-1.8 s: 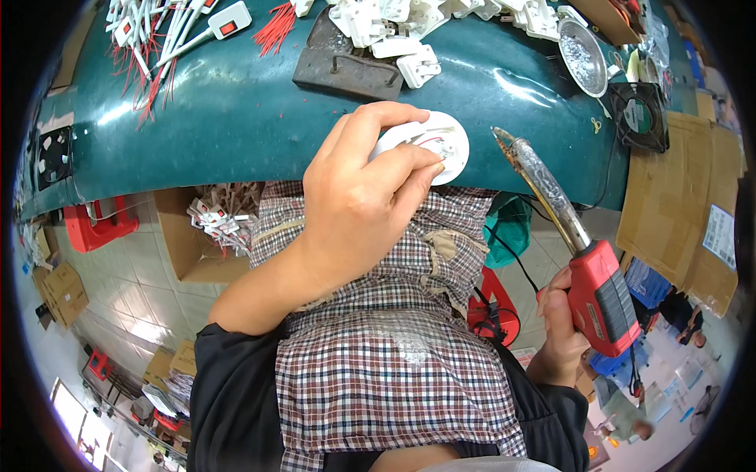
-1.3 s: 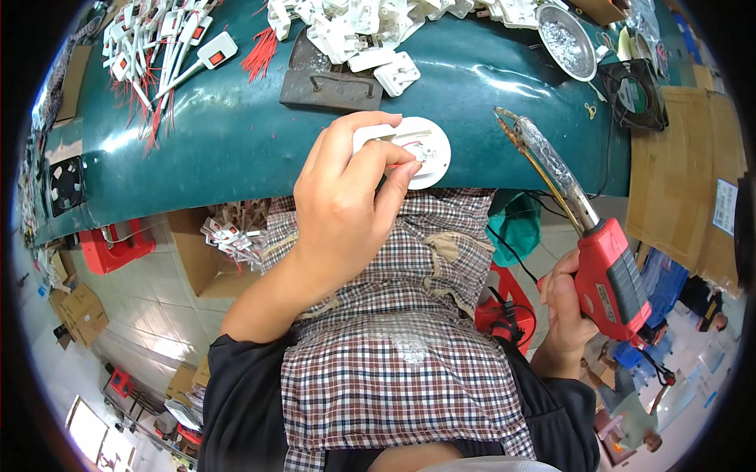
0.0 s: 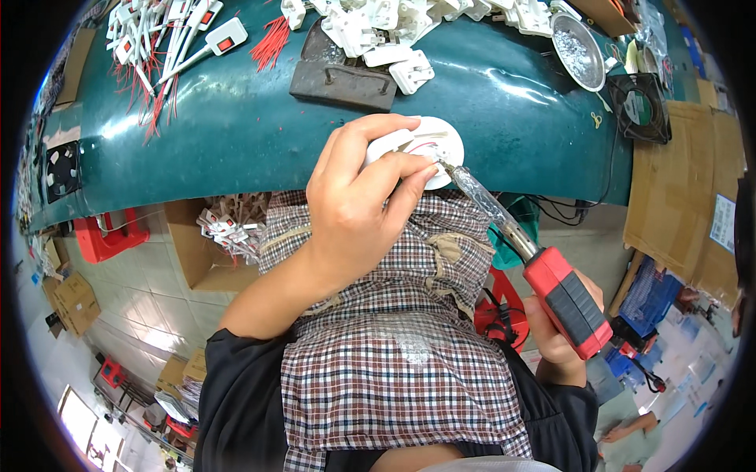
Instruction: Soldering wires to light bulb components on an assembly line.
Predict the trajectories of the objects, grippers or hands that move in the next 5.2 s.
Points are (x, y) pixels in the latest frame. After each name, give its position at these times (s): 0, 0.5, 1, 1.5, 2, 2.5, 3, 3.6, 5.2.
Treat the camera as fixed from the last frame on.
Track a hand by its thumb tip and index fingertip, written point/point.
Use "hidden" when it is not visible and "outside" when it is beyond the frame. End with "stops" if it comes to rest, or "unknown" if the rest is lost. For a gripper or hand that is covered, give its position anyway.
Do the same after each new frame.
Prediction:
red soldering gun: (552, 276) (552, 274) (557, 278) (555, 274) (573, 276) (601, 254) (611, 241) (609, 237) (627, 218)
white wired switch housing with plug base: (400, 146) (400, 145) (401, 146) (401, 146) (401, 146) (398, 144) (395, 142) (391, 138) (179, 233)
right hand: (526, 298)/(535, 286) (527, 302)/(537, 288) (526, 307)/(534, 284) (526, 299)/(537, 286) (527, 302)/(541, 291) (552, 278)/(562, 270) (562, 263)/(569, 257) (563, 258)/(567, 255) (582, 233)/(580, 230)

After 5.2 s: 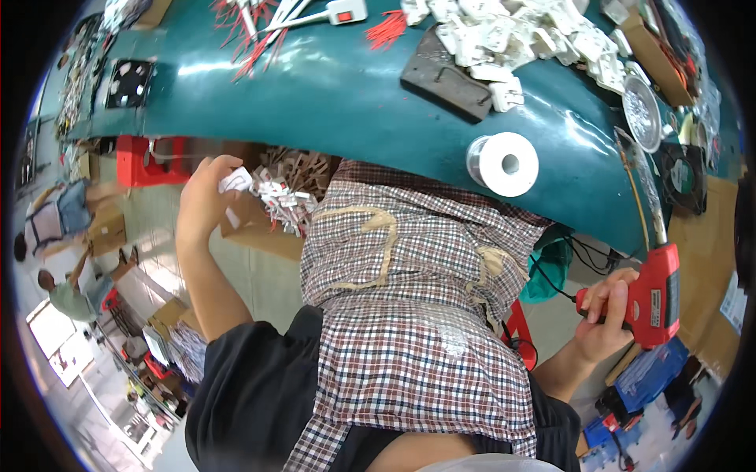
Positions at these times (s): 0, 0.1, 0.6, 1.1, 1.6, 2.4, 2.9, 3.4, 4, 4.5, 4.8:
red soldering gun: (656, 277) (659, 282) (665, 275) (676, 268) (678, 261) (671, 239) (646, 226) stops
white wired switch housing with plug base: (235, 181) (241, 181) (250, 180) (268, 191) hidden hidden hidden hidden hidden hidden hidden
pile of white plug bases: (514, 35) (514, 35) (514, 35) (514, 35) (514, 35) (514, 35) (514, 35) (528, 21) (548, 64) (533, 66) (532, 70)
left hand: (242, 196)/(243, 160) (235, 194)/(239, 172) (252, 180)/(235, 176) (269, 190)/(261, 202) (282, 141)/(263, 137) (247, 103)/(278, 119) outside outside (595, 77)/(586, 72) (608, 65)/(613, 61) (585, 70)/(579, 60)
right hand: (615, 281)/(614, 279) (622, 285)/(620, 280) (628, 280)/(629, 273) (640, 271)/(640, 266) (639, 269)/(640, 258) (652, 243)/(643, 238) (631, 241)/(626, 227) stops

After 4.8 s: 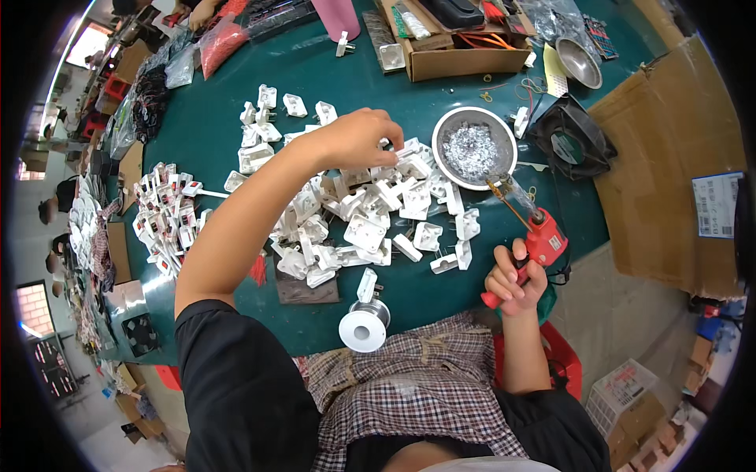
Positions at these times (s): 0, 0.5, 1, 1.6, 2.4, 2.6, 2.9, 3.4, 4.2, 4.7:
red soldering gun: (544, 238) (544, 237) (540, 237) (558, 240) (562, 238) (557, 232) (559, 235) (557, 233) stops
square white plug base: (391, 57) (384, 67) (352, 60) hidden hidden hidden hidden hidden hidden hidden
pile of white plug bases: (360, 201) (365, 203) (365, 203) (365, 203) (365, 203) (363, 200) (346, 187) (366, 190) (375, 187) (374, 190)
left hand: (394, 160)/(390, 148) (376, 66)/(381, 58) (347, 58)/(344, 56) (389, 181)/(375, 171) (450, 128)/(434, 124) (392, 200)/(383, 191) (282, 106)/(266, 90) (356, 116)/(344, 100) (282, 145)/(265, 141) (264, 136)/(244, 125)

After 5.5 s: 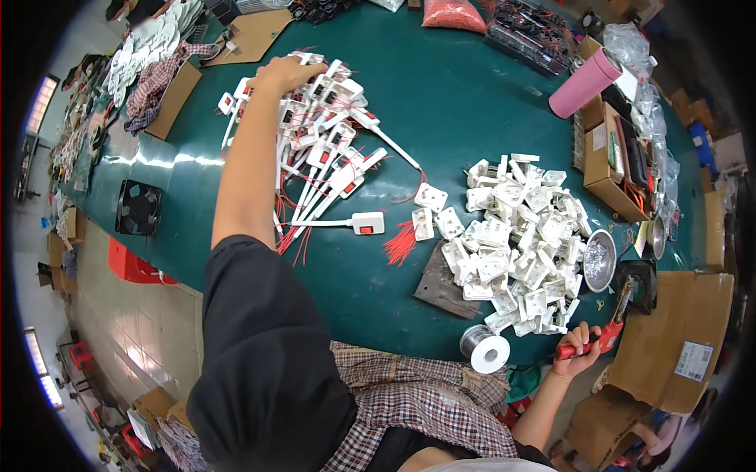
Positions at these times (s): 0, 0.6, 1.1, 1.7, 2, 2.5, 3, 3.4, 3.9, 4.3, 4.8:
red soldering gun: (610, 334) (610, 330) (609, 329) (607, 331) (607, 333) (607, 333) (607, 332) (608, 332) (608, 333) (620, 348) (618, 384)
white switch housing with stem and red wires: (367, 223) (367, 223) (367, 223) (367, 223) (367, 223) (367, 223) (367, 223) (367, 223) (367, 223) (390, 259) (319, 212)
white plastic plug base: hidden hidden hidden (496, 276) (501, 384) (501, 367) stops
pile of white switch housings with red wires: (313, 124) (331, 174) (327, 184) stops
left hand: (323, 73)/(295, 62) (373, 117)/(331, 101) (457, 214)/(455, 186) (490, 265)/(505, 241) (474, 362)/(508, 366) (468, 367)/(496, 365) (467, 354)/(502, 335) (472, 364)/(506, 344) (480, 363)/(509, 339) (382, 283)/(380, 276) (329, 264)/(314, 230)
right hand: (598, 341)/(597, 333) (598, 337)/(598, 327) (597, 338)/(597, 325) (593, 339)/(594, 326) (593, 340)/(594, 329) (593, 340)/(594, 328) (593, 341)/(594, 329) (593, 340)/(594, 328) (595, 341)/(596, 329) (605, 354)/(607, 342) (591, 393)/(597, 373)

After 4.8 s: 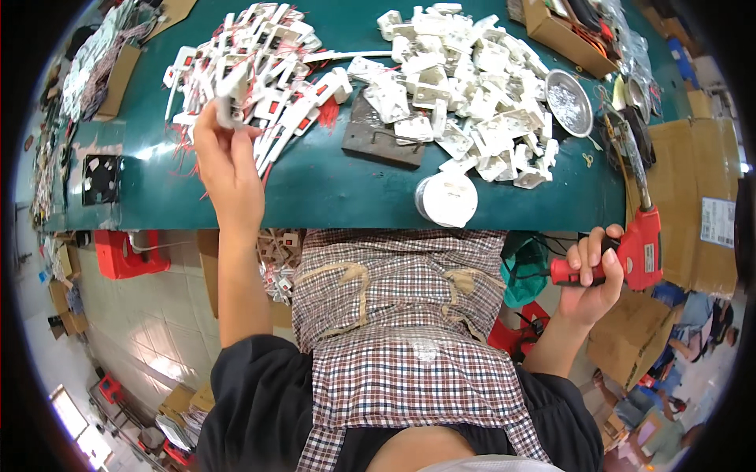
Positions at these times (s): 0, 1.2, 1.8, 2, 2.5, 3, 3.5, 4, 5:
red soldering gun: (641, 238) (562, 183) (558, 189) (535, 196) (559, 201) (587, 247) (557, 303) (548, 296) (554, 296)
white switch housing with stem and red wires: (233, 94) (438, 199) (448, 194) (443, 202) (414, 216) (422, 207) (424, 200) stops
left hand: (241, 130)/(220, 99) (445, 234)/(448, 183) (447, 211)/(454, 167) (449, 222)/(452, 185) (444, 232)/(428, 212) (432, 209)/(423, 196) stops
right hand: (609, 256)/(609, 227) (479, 220)/(517, 183) (469, 222)/(505, 186) (458, 226)/(492, 190) (465, 233)/(501, 199) (524, 268)/(542, 237) (511, 332)/(516, 314) (505, 325)/(512, 309) (513, 322)/(518, 308)

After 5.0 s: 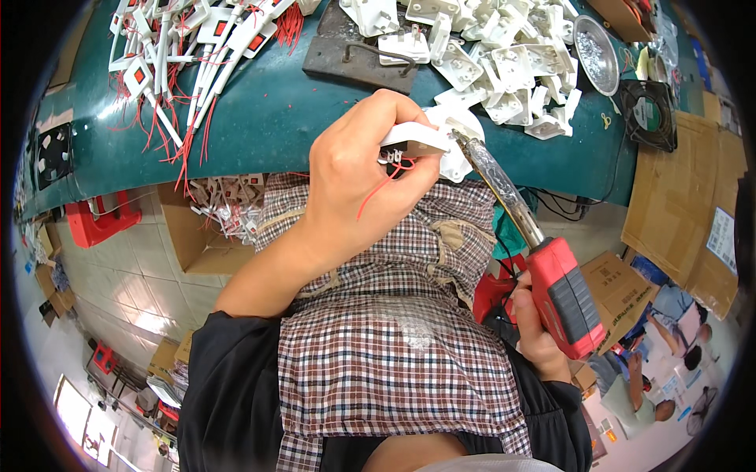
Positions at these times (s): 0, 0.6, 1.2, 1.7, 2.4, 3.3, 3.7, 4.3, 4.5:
red soldering gun: (558, 274) (589, 274) (545, 203) (578, 160) (530, 154) (591, 288) (575, 276) stops
white switch housing with stem and red wires: (415, 139) (415, 135) (448, 144) (415, 132) (406, 125) (415, 119) stops
white plastic plug base: (456, 151) (456, 151) (455, 143) (455, 135) (455, 142) (459, 141) stops
left hand: (427, 146)/(418, 134) (429, 142)/(418, 130) (440, 161)/(436, 133) (422, 160)/(456, 144) (440, 168)/(428, 158) (438, 156)/(427, 154) (438, 158)/(428, 156) stops
right hand: (508, 295)/(516, 281) (526, 288)/(534, 277) (409, 230)/(470, 174) (479, 168)/(509, 144) (448, 180)/(504, 150) (537, 309)/(547, 290) (528, 303)/(540, 285) (536, 297)/(551, 289) (539, 300)/(554, 290)

